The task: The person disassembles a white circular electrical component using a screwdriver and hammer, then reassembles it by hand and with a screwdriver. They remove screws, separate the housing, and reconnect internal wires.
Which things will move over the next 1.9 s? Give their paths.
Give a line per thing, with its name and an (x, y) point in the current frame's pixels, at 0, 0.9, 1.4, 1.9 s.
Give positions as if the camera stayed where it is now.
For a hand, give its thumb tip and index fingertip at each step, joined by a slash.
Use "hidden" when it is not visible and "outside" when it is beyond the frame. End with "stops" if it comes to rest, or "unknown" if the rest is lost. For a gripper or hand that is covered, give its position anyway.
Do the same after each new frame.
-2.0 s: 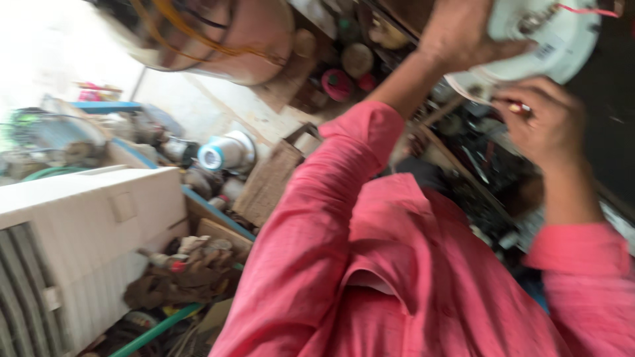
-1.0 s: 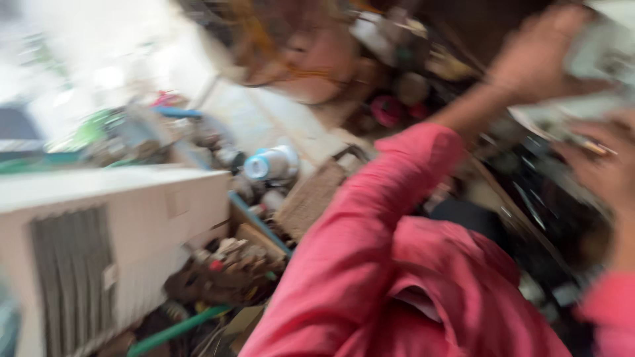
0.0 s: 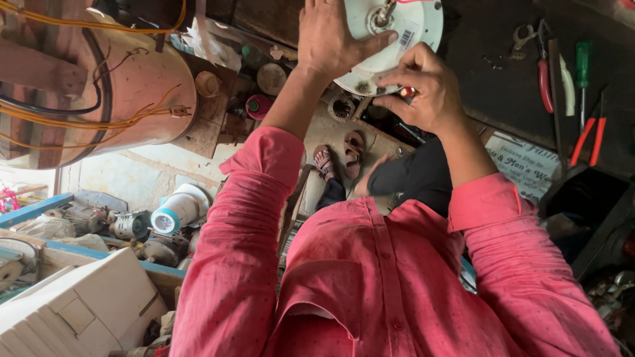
right hand: (373, 102)/(383, 82) (370, 101)/(383, 84) (376, 94)/(385, 83) (380, 91)/(392, 78)

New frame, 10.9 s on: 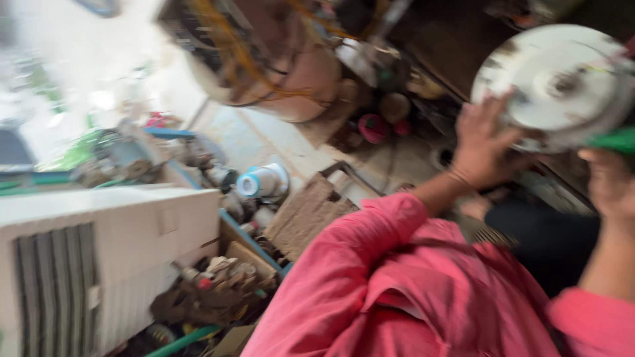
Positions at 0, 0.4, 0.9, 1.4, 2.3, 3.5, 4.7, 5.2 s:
white round fan motor housing: (554, 87) (549, 91) (549, 95) (545, 95) (545, 95) (528, 104) (533, 113) (535, 114)
green-handled screwdriver: hidden (611, 145) (607, 143) (589, 132) (585, 144) (589, 138) (601, 146) (602, 144)
left hand: (543, 158)/(535, 132) (514, 145)/(502, 142) (532, 178)/(507, 174) (532, 148)/(546, 135) (536, 153)/(544, 138) (490, 125)/(480, 122) (517, 130)/(511, 131) (520, 130)/(515, 128)

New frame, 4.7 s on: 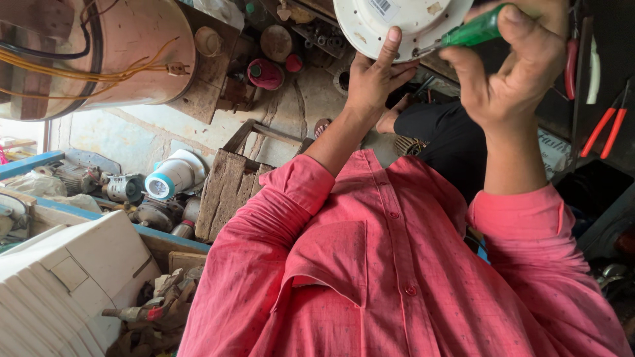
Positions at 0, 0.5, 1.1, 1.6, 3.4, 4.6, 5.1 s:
green-handled screwdriver: (464, 36) (464, 35) (469, 34) (491, 15) (382, 7) (382, 10) (399, 10)
left hand: (394, 37)/(390, 37) (396, 36)/(393, 34) (396, 35)/(393, 34) (438, 32)/(441, 39) (382, 32)/(348, 4) (378, 29)/outside (384, 35)/outside
right hand: (443, 53)/(514, 21) (446, 45)/(514, 13) (449, 39)/(518, 10) (487, 21)/outside (398, 5)/outside (369, 31)/outside (382, 27)/outside

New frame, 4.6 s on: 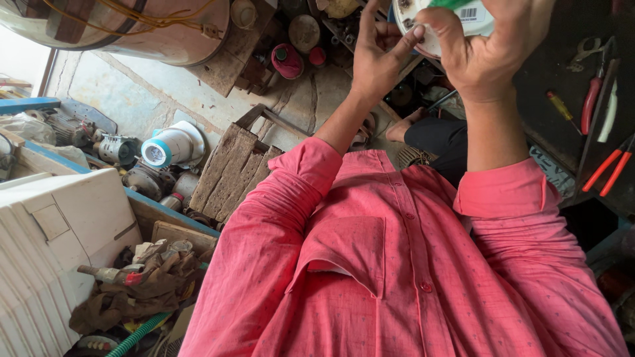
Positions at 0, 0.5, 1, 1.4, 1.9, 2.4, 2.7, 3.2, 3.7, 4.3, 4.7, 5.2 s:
white round fan motor housing: (451, 14) (452, 9) (446, 8) outside outside outside outside outside stops
green-handled screwdriver: (443, 5) (458, 9) (455, 7) (453, 6) (454, 24) (494, 27) (482, 35) (485, 34) (489, 35) (493, 34) (499, 37) (526, 32)
left hand: (417, 33)/outside (421, 39)/outside (420, 42)/outside (424, 38)/outside (436, 41)/(397, 17) (427, 19)/(396, 16) (404, 20)/(391, 25) (405, 20)/(392, 27) (410, 19)/(395, 26) (410, 19)/(396, 26) (411, 19)/(397, 27) (426, 34)/(410, 41)

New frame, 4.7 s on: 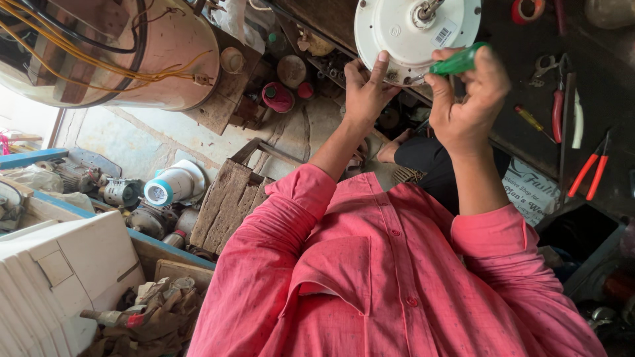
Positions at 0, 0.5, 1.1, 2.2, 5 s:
white round fan motor housing: (418, 24) (416, 25) (415, 45) (416, 56) (415, 72)
green-handled screwdriver: (451, 65) (477, 59) (491, 57) (460, 54) hidden
left hand: (381, 54)/(371, 61) (397, 64)/(385, 71) (380, 73)/(385, 78) (401, 73)/(396, 88) (411, 65)/(411, 79)
right hand: (428, 74)/(481, 53) (449, 66)/(511, 45) (456, 66)/(558, 51) (432, 64)/(503, 43) unknown

